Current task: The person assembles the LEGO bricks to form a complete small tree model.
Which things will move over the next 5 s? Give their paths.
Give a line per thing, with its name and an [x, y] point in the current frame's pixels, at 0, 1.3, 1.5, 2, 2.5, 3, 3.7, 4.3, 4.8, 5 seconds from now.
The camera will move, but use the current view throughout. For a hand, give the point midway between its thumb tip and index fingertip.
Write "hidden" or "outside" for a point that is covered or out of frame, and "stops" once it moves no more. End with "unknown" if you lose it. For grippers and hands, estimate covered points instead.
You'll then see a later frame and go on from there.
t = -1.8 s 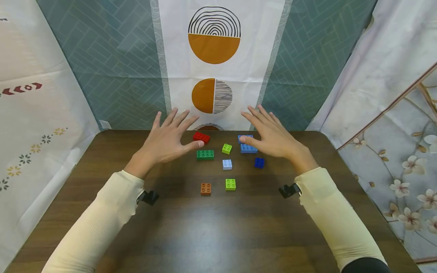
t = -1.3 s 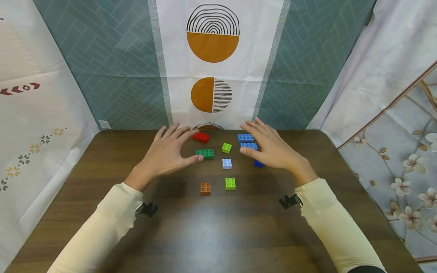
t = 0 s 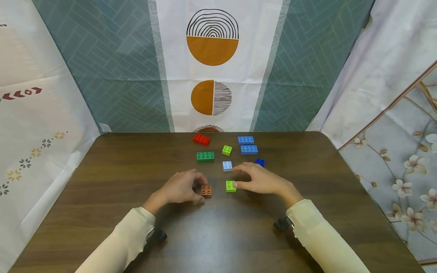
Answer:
orange square LEGO brick: [206, 191] [212, 185] [212, 184] [215, 189] stops
lime green square LEGO brick: [231, 186] [225, 180] [220, 180] [215, 181] stops
left hand: [202, 193] [208, 187] [209, 186] stops
right hand: [231, 178] [225, 181] [220, 181] [216, 182] [215, 182] [215, 182] [215, 182] [215, 183] [219, 175] [223, 168]

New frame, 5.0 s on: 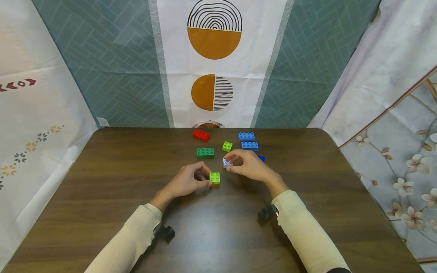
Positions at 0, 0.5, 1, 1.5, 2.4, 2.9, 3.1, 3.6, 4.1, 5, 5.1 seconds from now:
pale blue square LEGO brick: [227, 162] [227, 162] [227, 163] [227, 163] [218, 170] [215, 174] stops
right hand: [224, 165] [229, 159] [228, 162] [228, 163] [220, 171] [216, 175] stops

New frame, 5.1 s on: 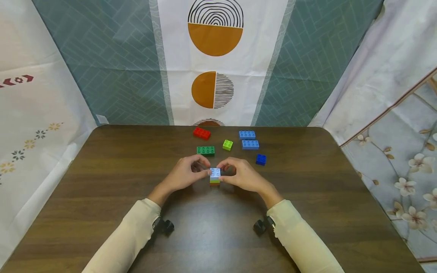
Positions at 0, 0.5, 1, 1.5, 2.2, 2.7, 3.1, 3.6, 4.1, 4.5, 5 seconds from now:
dark green long LEGO brick: [206, 151] [206, 151] [206, 151] [205, 151] [198, 155] [203, 167] stops
left hand: [207, 170] [202, 152] [204, 149] [204, 150] [197, 155] [202, 168] stops

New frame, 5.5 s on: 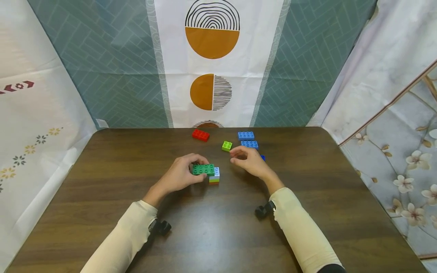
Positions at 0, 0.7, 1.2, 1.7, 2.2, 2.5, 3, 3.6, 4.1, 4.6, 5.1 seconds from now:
light blue long LEGO brick: [249, 144] [249, 144] [248, 145] [246, 146] [242, 146] [244, 144] [235, 152] [225, 167] stops
right hand: [229, 157] [250, 145] [252, 142] [249, 145] [246, 146] [247, 145] [240, 152] [230, 167] [226, 168] stops

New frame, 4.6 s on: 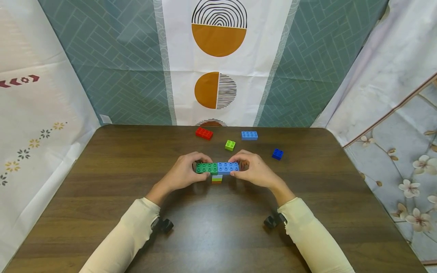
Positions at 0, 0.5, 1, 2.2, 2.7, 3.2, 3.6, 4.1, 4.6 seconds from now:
right hand: [227, 168] [227, 170] [227, 169] [232, 161] [244, 137] [250, 130] [251, 132] stops

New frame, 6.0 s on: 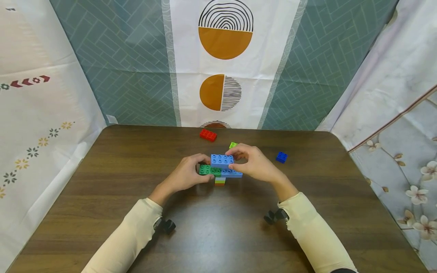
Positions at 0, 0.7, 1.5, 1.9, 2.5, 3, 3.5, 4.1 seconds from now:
right hand: [226, 161] [220, 167] stops

